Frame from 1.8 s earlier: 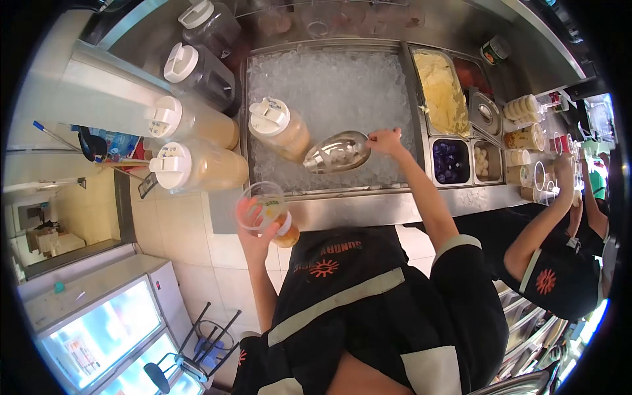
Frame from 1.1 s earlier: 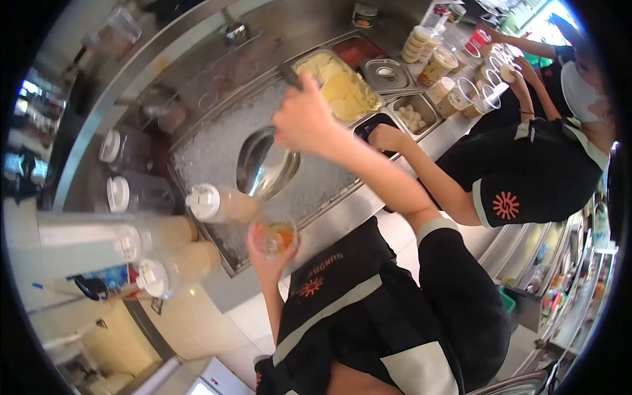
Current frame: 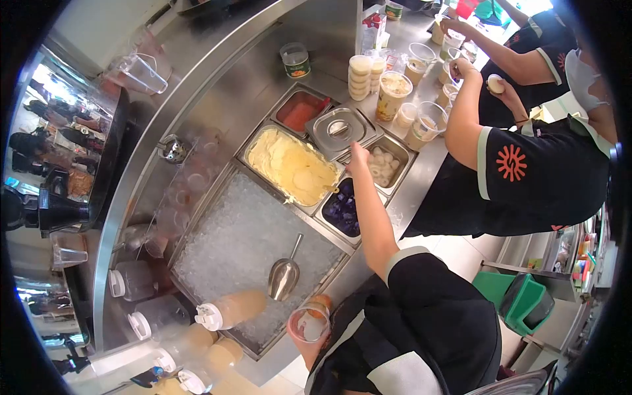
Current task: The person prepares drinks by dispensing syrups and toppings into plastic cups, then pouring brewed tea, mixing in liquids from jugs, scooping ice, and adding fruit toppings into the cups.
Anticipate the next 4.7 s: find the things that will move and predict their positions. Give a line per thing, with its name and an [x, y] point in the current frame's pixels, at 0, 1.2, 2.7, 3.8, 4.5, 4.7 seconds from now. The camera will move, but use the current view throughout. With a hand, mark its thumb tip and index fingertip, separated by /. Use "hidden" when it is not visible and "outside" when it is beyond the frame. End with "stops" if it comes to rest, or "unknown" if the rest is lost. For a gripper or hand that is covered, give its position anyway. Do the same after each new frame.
clear plastic cup with white label: hidden [311, 319] [313, 319] [303, 304] [270, 300] [259, 296]
square steel pan lid: [339, 128] [320, 113] [298, 108] stops
metal tongs: [354, 148] [354, 148] [354, 148] [354, 148] [378, 165] [382, 163]
right hand: [351, 143]/[359, 150] [339, 121]/[349, 121] [380, 162]/[378, 160] [381, 236]/[384, 233] [380, 181]/[389, 173] [384, 177]/[393, 171]

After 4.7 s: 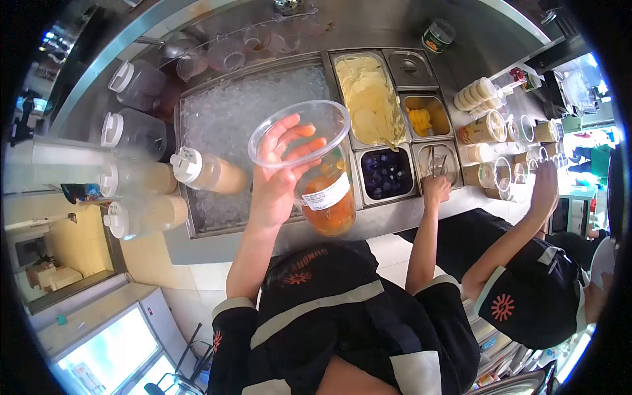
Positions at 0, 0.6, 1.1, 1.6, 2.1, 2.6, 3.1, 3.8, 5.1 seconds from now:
clear plastic cup with white label: [316, 173] [326, 162] [360, 149] [393, 129] [383, 127] [396, 133] [371, 133] [402, 128] [316, 171]
square steel pan lid: [436, 162] [436, 162] [436, 162] [436, 162] [436, 162] [436, 162] [436, 162] [436, 162] [457, 137]
metal tongs: [436, 166] [431, 123] [442, 120] [446, 120] [432, 123] [441, 132] [417, 113] [455, 153] [441, 167]
left hand: [291, 173]/[293, 118] [308, 155]/[298, 125] [365, 148]/[342, 119] [404, 145]/[387, 105] [392, 142]/[372, 105] [403, 149]/[390, 108] [381, 148]/[363, 109] [410, 153]/[393, 107] [330, 203]/[277, 147]
right hand: [431, 176]/[440, 179] [439, 126]/[442, 128] [449, 131]/[452, 133] [453, 135]/[455, 133] [439, 127]/[442, 128] [452, 147]/[451, 140] [423, 118]/[423, 118] [459, 170]/[459, 168] [443, 175]/[439, 175]

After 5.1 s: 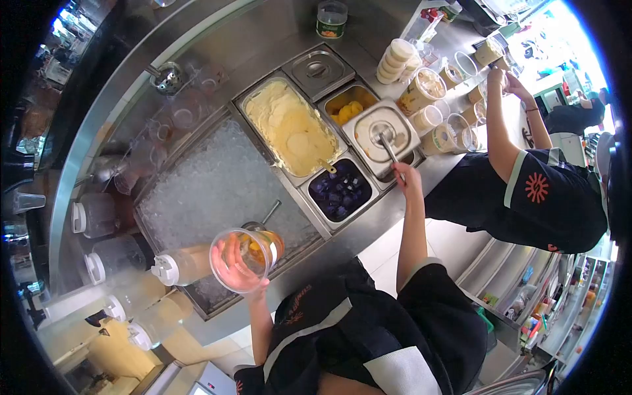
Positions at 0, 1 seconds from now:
clear plastic cup with white label: [249, 255] [208, 312]
square steel pan lid: [381, 134] [245, 271]
metal tongs: [392, 156] [342, 204]
left hand: [271, 280]/[210, 247] [201, 329]/[179, 285]
right hand: [397, 164]/[393, 165] [347, 214]/[356, 197]

